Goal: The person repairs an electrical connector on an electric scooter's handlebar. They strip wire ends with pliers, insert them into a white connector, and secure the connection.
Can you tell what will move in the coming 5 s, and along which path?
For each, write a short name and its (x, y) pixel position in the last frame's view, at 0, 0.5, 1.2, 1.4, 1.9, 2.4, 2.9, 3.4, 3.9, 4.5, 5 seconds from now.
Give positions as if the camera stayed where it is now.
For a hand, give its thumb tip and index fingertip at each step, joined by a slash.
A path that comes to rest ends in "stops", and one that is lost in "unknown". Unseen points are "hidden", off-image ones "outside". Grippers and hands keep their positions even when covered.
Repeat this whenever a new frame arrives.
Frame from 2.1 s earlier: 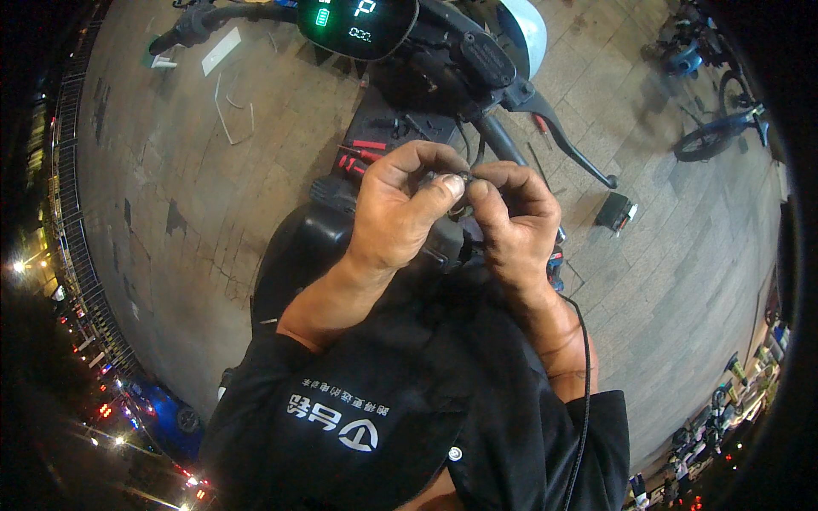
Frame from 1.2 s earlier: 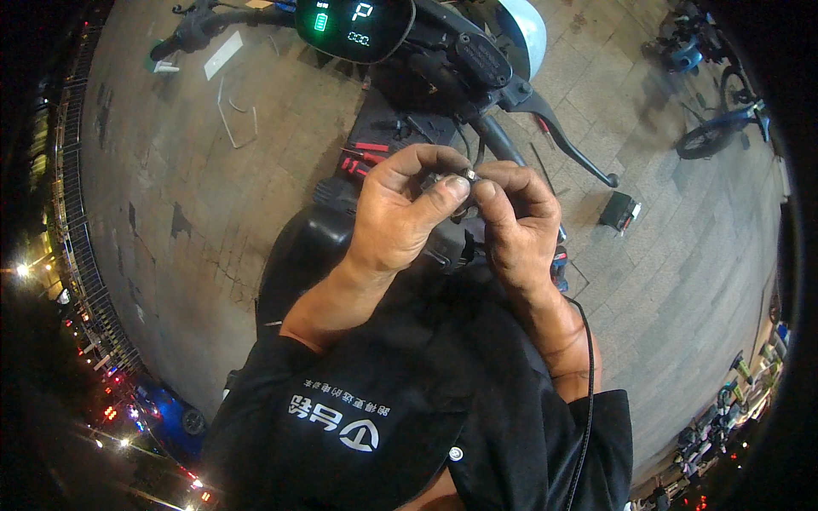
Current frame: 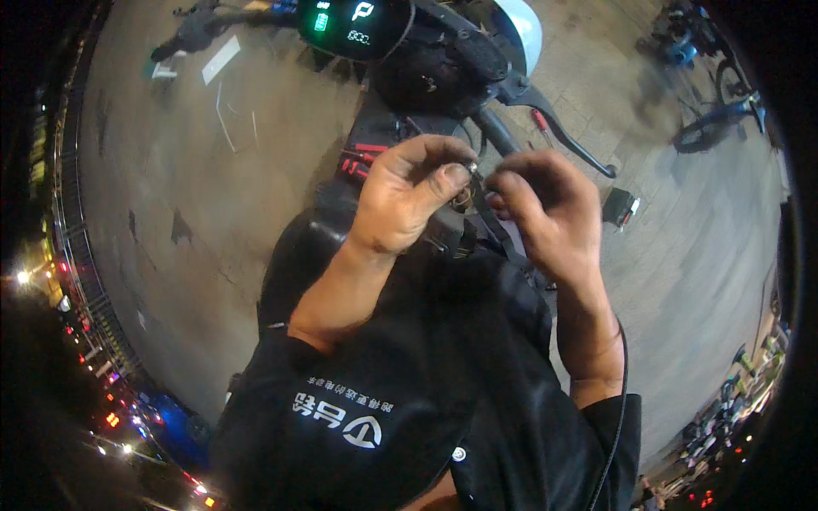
red-handled scissors: hidden (254, 323) (256, 322) (263, 323) (545, 347) (472, 200) (478, 179) (498, 178) (499, 176) (510, 175) (508, 161)
black throttle grip with wired white connector: (449, 225) (434, 230) (449, 205) (447, 208) (402, 212) (414, 212) (418, 213) (425, 215) stops
left hand: (460, 173)/(468, 155) (442, 158)/(457, 136) (419, 120)/(441, 95) (437, 120)/(460, 89) (407, 129)/(423, 122) (424, 157)/(439, 151) (431, 170)/(446, 160) stops
right hand: (503, 180)/(504, 171) (489, 201)/(485, 204) (310, 330)/(299, 326) (305, 340)/(296, 333) (555, 343)/(545, 302) (484, 275)/(503, 221) (496, 283)/(514, 225) (505, 286)/(520, 229) (505, 289)/(517, 231) (508, 284)/(523, 229) (508, 282)/(521, 227)

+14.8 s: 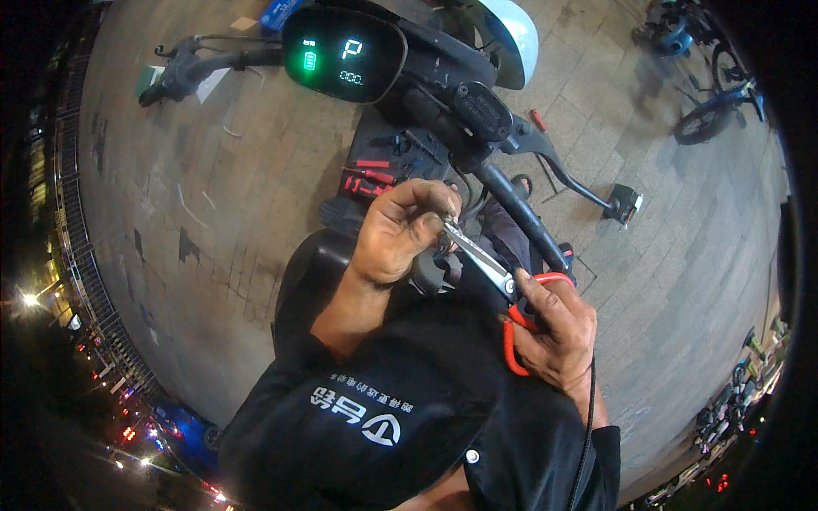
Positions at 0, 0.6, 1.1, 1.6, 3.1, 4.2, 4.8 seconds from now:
red-handled scissors: (511, 293) (526, 321) (379, 307) (312, 336) (296, 348) stops
black throttle grip with wired white connector: (437, 268) (429, 259) (488, 262) (501, 257) (434, 265) (438, 274) (433, 273)
small black plug piece: hidden hidden hidden hidden (470, 211) (464, 224) (459, 224)
left hand: (438, 226)/(449, 205) (436, 196)/(454, 185) (460, 175)/(465, 148) (465, 167)/(476, 139) (420, 208)/(437, 187) (431, 230)/(437, 192) (429, 231)/(434, 192)
right hand: (513, 319)/(522, 270) (531, 321)/(542, 291) (390, 301)/(382, 287) (325, 348)/(315, 343) (470, 218)/(475, 206) (464, 239)/(477, 226) (457, 237)/(470, 224)

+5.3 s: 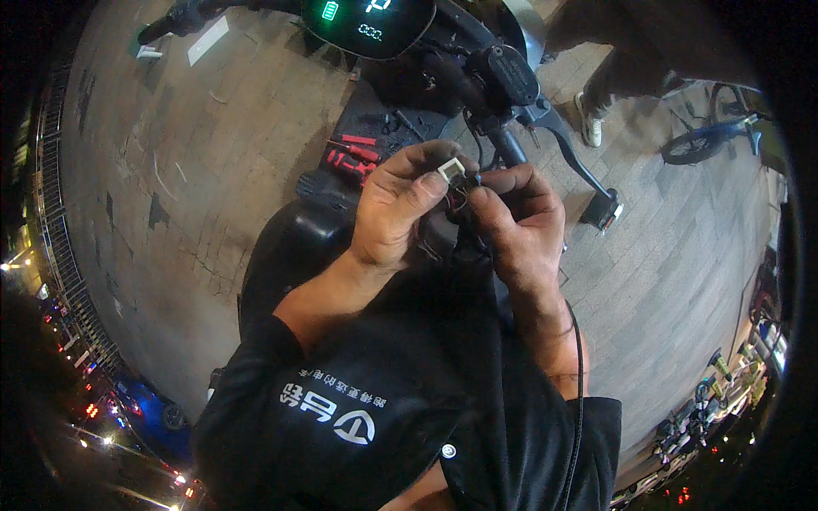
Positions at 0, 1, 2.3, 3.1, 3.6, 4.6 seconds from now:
black throttle grip with wired white connector: (441, 230) (450, 248) (445, 227) (444, 218) (439, 217) (434, 216)
small black plug piece: (473, 181) (489, 191) (474, 159) (505, 148) (507, 208) (460, 182)
left hand: (437, 180)/(451, 148) (462, 213)/(464, 164) (446, 168)/(463, 143) (441, 151)/(460, 137) (431, 156)/(449, 131) (438, 173)/(448, 139)
right hand: (475, 193)/(485, 188) (486, 208)/(496, 192) (498, 164)/(480, 142) (513, 162)/(507, 141) (523, 200)/(504, 188) (467, 187)/(460, 200)

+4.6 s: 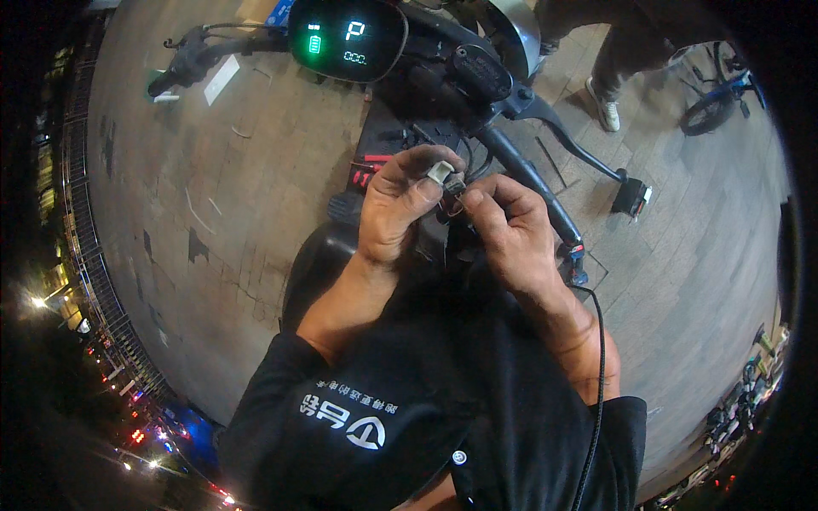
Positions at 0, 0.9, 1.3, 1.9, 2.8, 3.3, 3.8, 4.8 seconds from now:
black throttle grip with wired white connector: (436, 227) (439, 241) (442, 245) (443, 243) (440, 238) (440, 238) (445, 240) (447, 242)
left hand: (434, 186)/(439, 150) (429, 197)/(438, 163) (434, 211)/(447, 178) (441, 208)/(451, 177) (442, 204)/(448, 168) (439, 200)/(445, 167) (444, 206)/(452, 175) (445, 203)/(455, 172)
right hand: (465, 195)/(462, 209) (462, 201)/(466, 217) (465, 206)/(469, 223) (465, 199)/(469, 220) stops

